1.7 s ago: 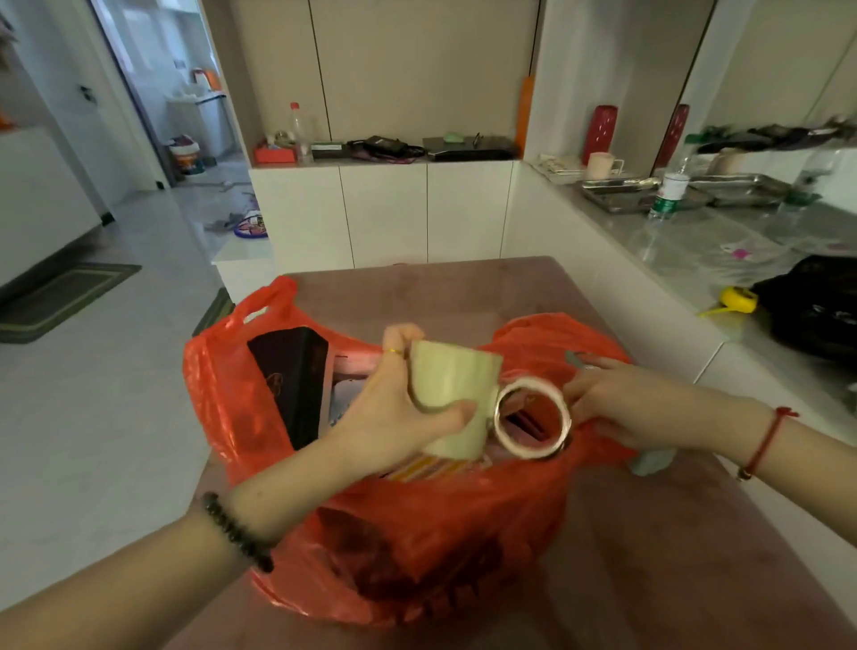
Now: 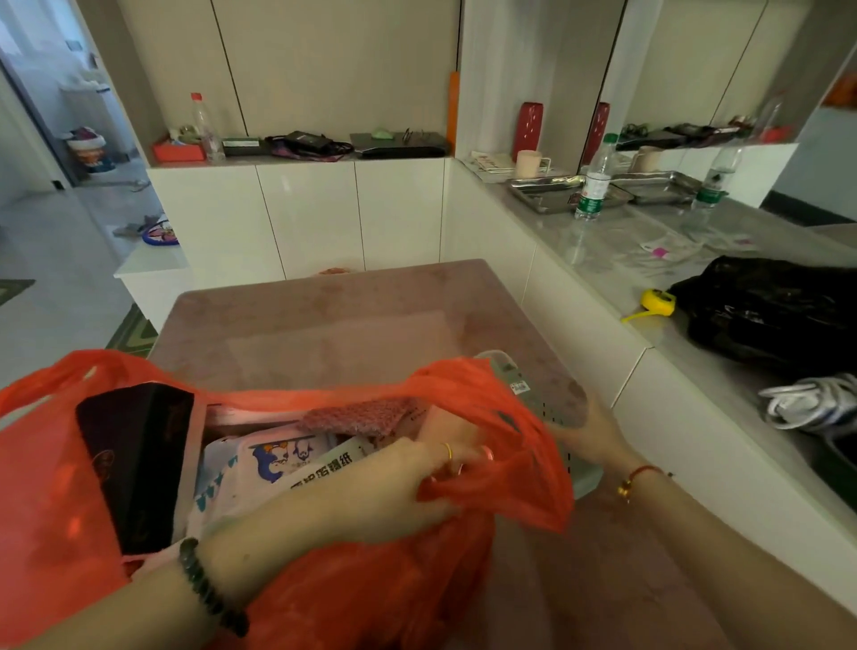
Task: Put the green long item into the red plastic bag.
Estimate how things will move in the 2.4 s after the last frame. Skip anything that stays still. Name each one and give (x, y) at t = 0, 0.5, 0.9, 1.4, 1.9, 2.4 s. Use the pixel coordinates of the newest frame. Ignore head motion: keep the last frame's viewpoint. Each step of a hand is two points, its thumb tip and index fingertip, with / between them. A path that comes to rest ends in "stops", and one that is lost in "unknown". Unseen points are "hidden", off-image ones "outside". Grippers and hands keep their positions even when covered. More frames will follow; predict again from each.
long green perforated case with clear cap: (532, 406) (434, 375) (218, 306) (253, 498) stops
red plastic bag: (321, 563) (276, 546) (240, 594) outside (246, 607) (219, 594)
left hand: (469, 497)/(498, 455) (421, 540)/(418, 494) unknown

